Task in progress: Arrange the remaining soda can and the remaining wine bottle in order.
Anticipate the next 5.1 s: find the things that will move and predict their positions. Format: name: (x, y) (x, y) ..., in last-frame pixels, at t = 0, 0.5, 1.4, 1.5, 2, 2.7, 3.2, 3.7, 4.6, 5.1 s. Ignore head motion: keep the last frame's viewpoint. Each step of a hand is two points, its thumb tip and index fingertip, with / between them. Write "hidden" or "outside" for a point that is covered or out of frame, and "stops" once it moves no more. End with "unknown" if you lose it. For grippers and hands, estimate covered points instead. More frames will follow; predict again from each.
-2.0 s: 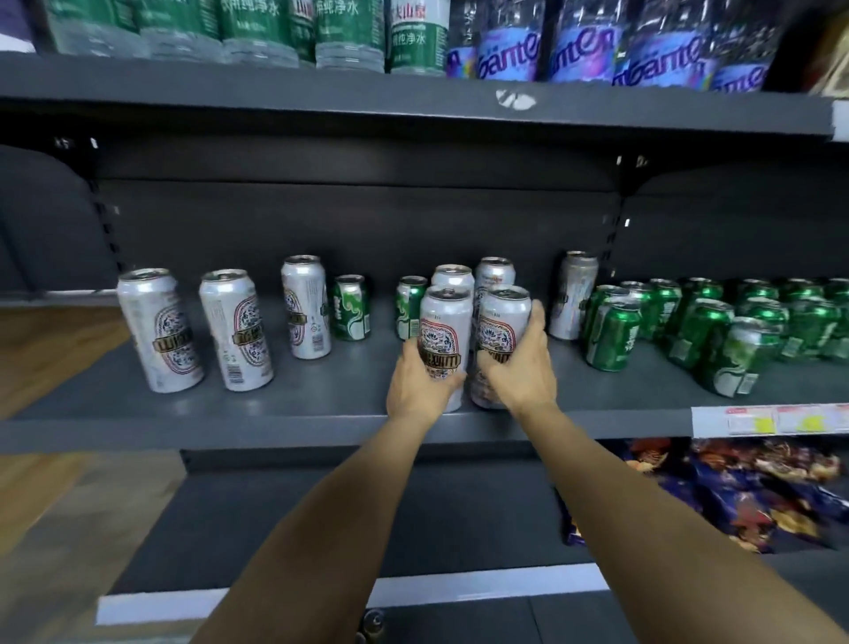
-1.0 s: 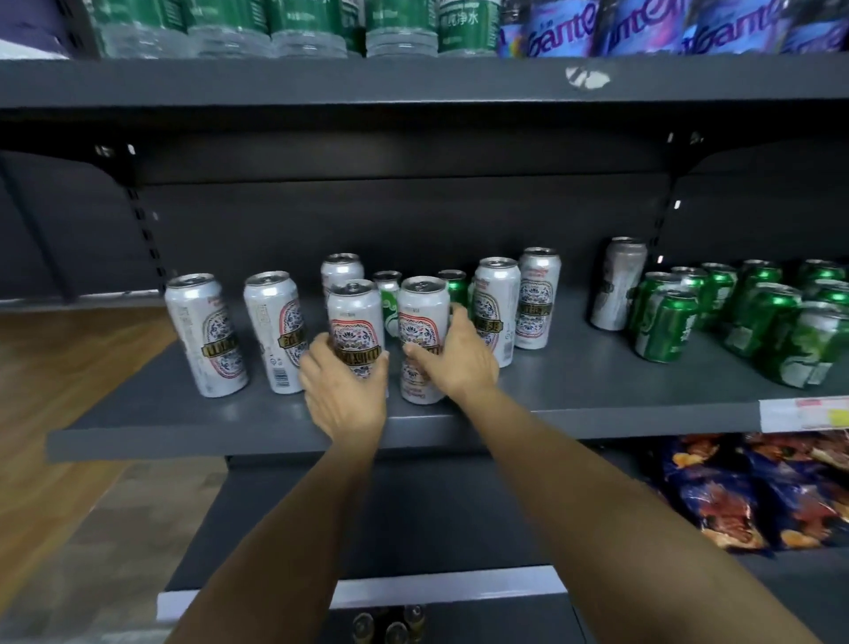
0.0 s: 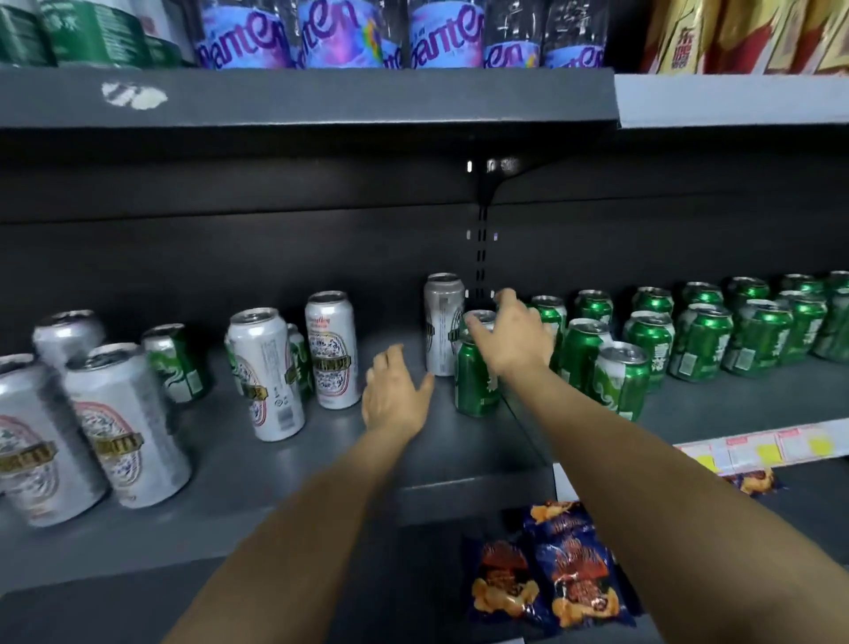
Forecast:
tall white beer can: (444, 324) (441, 324) (387, 325) (380, 331) stops
short green can: (476, 376) (476, 376) (476, 376) (476, 376) (476, 376) (476, 376) (476, 376) (476, 376) (524, 371) (527, 369)
short green can: (478, 321) (478, 321) (478, 321) (478, 321) (478, 321) (455, 329) (449, 330) (452, 330) (472, 330) (472, 330)
short green can: (512, 328) (512, 328) (512, 328) (512, 328) (512, 328) (512, 328) (508, 337) (507, 335) (523, 315) (523, 315)
left hand: (428, 368)/(398, 343) (433, 346)/(401, 324) (413, 342)/(381, 329) (441, 338)/(407, 332) (501, 307)/(457, 298) (490, 327)/(470, 321) (476, 325)/(459, 320) (477, 330)/(456, 319) (547, 363)/(507, 324) (547, 370)/(507, 317)
right hand: (469, 313)/(496, 304) (419, 296)/(458, 270) (417, 281)/(445, 273) (474, 275)/(488, 283) (580, 300)/(566, 295) (527, 310)/(499, 286) (489, 317)/(508, 299) (492, 324)/(498, 298) (592, 304)/(573, 305) (583, 327)/(622, 334)

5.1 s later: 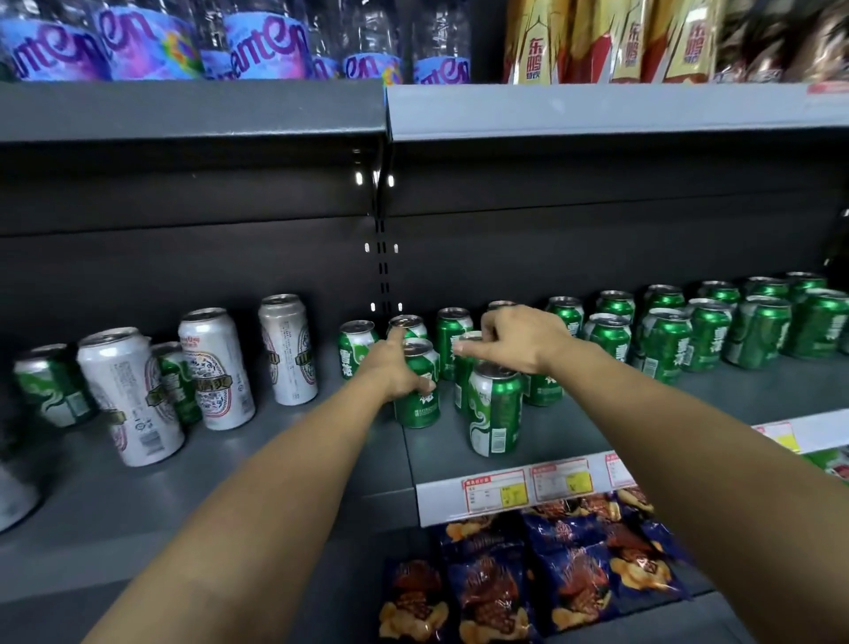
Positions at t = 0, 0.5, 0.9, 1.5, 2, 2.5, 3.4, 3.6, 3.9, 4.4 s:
left hand: (433, 385)/(401, 331) (419, 345)/(387, 338) (427, 371)/(398, 334) (417, 372)/(423, 329) (429, 365)/(393, 337) (434, 368)/(400, 337) (424, 374)/(419, 340) (423, 373)/(416, 337) (421, 372)/(418, 337) (410, 367)/(407, 330)
right hand: (450, 342)/(494, 348) (469, 403)/(476, 354) (471, 406)/(476, 353) (472, 402)/(477, 354) (471, 402)/(477, 359) (470, 402)/(477, 358) (470, 401)/(477, 355) (471, 401)/(478, 354) (471, 400)/(479, 351) (479, 411)/(478, 356)

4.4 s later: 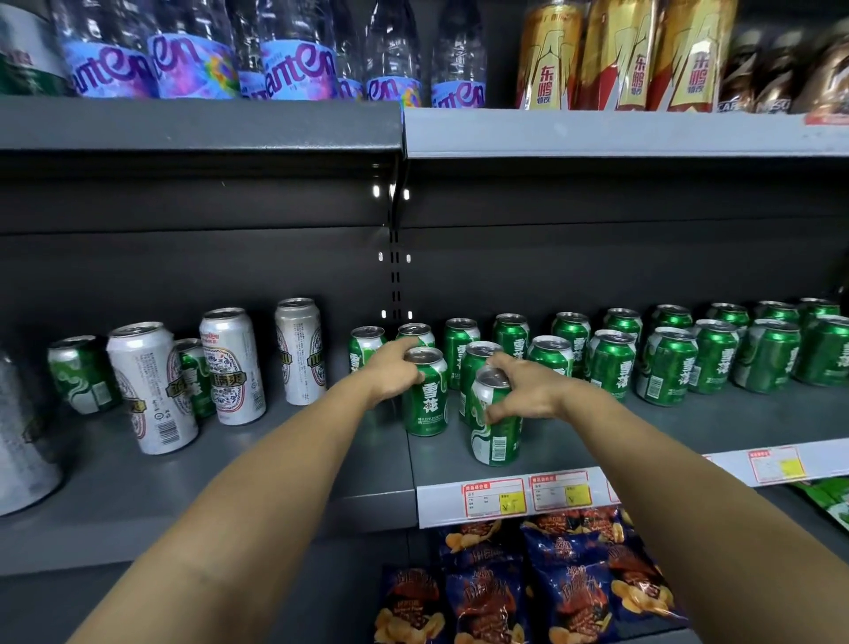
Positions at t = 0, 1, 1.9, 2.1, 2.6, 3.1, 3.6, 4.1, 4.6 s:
tall white beer can: (301, 351) (301, 351) (272, 350) (273, 350) (264, 334) stops
short green can: (424, 392) (401, 395) stops
short green can: (367, 349) hidden (358, 349) (348, 350) stops
short green can: (495, 418) (335, 402) (355, 411) (355, 411) (350, 407) (350, 401) (346, 394) (345, 394) (333, 376)
left hand: (417, 373)/(415, 338) (313, 382)/(315, 360) (290, 306)/(257, 312) (290, 312)/(261, 308) (353, 372)/(363, 338) (347, 405)/(359, 353) (351, 397)/(344, 354) (356, 398)/(340, 355) (181, 374)/(162, 365)
right hand: (481, 418)/(482, 366) (302, 366)/(326, 345) (342, 352)/(361, 323) (336, 350)/(351, 317) (354, 317)/(366, 312) (382, 326)/(367, 327) (345, 347)/(350, 353) (329, 362)/(354, 350) (191, 345)/(215, 327)

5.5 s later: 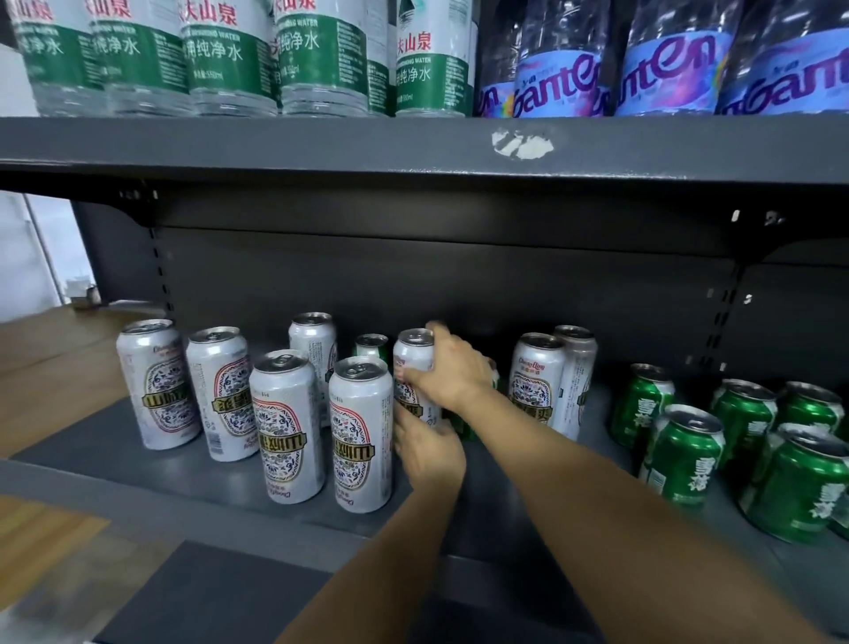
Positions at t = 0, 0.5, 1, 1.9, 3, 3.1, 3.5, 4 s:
tall white beer can: (536, 380) (536, 380) (536, 380) (536, 380) (534, 392) (535, 391) (516, 394) (468, 442)
tall white beer can: (574, 378) (574, 378) (574, 378) (574, 378) (575, 383) (573, 383) (560, 386) (532, 395)
short green can: (481, 400) (481, 400) (474, 400) (556, 462) (622, 467) stops
left hand: (438, 414)/(383, 398) (476, 434)/(451, 406) (495, 422)/(446, 393) (582, 483)/(527, 450) (564, 408)/(495, 369) (570, 406)/(502, 369) (541, 407)/(499, 385) (508, 441)/(450, 418)
right hand: (396, 367)/(429, 320) (400, 329)/(429, 309) (457, 389)/(470, 370) (535, 452)/(548, 399) (590, 366)/(592, 365) (582, 368)/(583, 364) (536, 376)/(569, 342) (496, 357)/(555, 340)

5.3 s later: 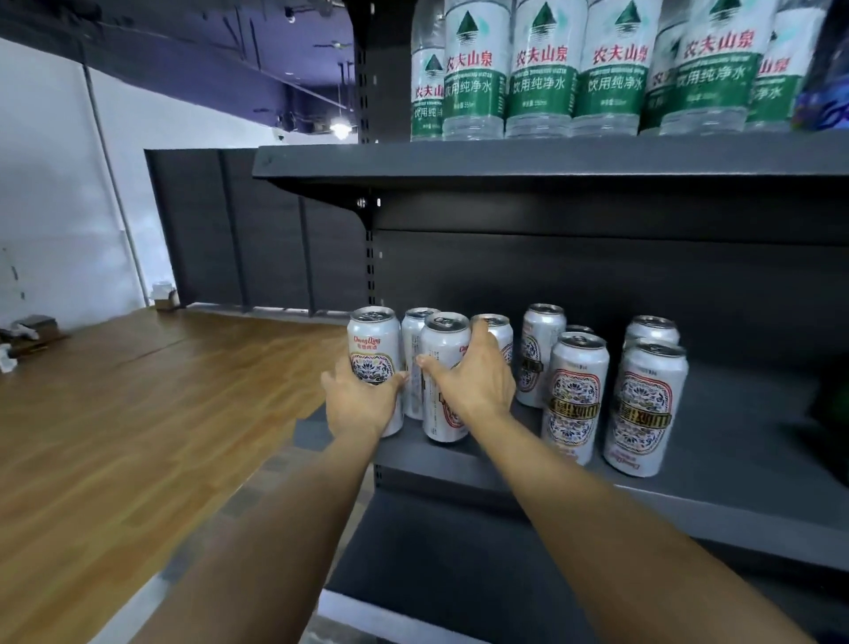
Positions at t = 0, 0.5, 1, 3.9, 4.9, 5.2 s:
tall white beer can: (375, 369) (373, 368) (374, 366) (439, 360) stops
tall white beer can: (446, 377) (437, 382) (439, 382) (469, 383) stops
short green can: hidden hidden hidden (659, 343) (713, 377) (716, 379)
left hand: (403, 372)/(358, 360) (400, 373)/(366, 357) (396, 374)/(365, 364) (697, 354)/(689, 332) (663, 350)/(593, 325) (616, 333)/(589, 315)
right hand: (419, 353)/(471, 320) (417, 360)/(468, 334) (430, 374)/(477, 336) (665, 346)/(652, 349) (696, 366)/(689, 355) (700, 367)/(698, 365)

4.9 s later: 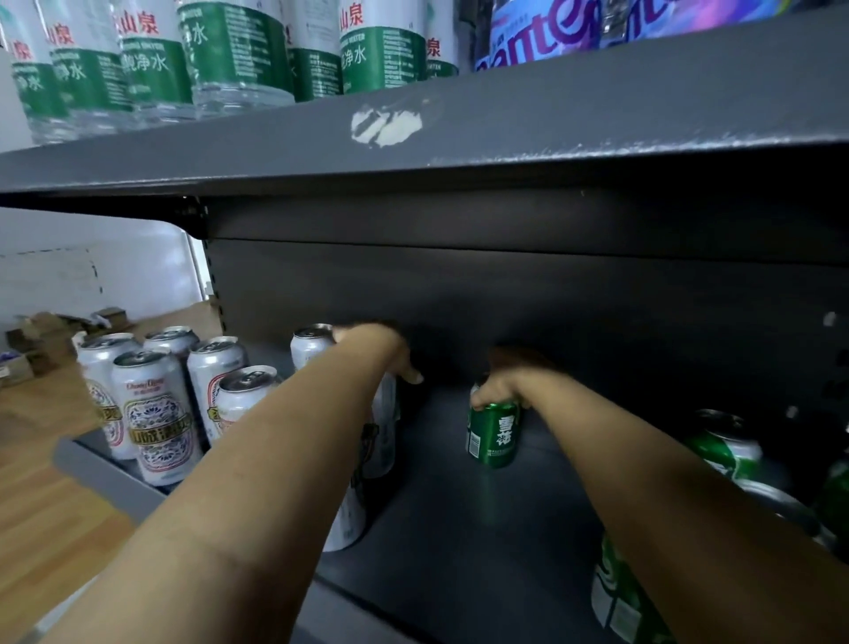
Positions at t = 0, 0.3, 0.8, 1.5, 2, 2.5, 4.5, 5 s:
short green can: (624, 591) (624, 591) (624, 591) (624, 591) (624, 591) (646, 573) (609, 499) (609, 499)
short green can: (494, 425) (506, 427) (502, 424) (592, 439) (584, 448) (589, 432) stops
short green can: hidden hidden hidden (509, 457) (498, 452) (503, 492) (496, 413) hidden
left hand: (434, 387)/(394, 349) (416, 360)/(403, 336) (414, 351)/(411, 342) (534, 410)/(515, 392) (535, 411)/(517, 390) (546, 418)/(528, 368) (509, 452)/(491, 420) unknown
right hand: (469, 409)/(484, 394) (487, 410)/(500, 406) (478, 403)/(495, 385) (557, 410)/(583, 381) (555, 416)/(605, 388) (579, 484)/(658, 498) (484, 417)/(512, 389) unknown

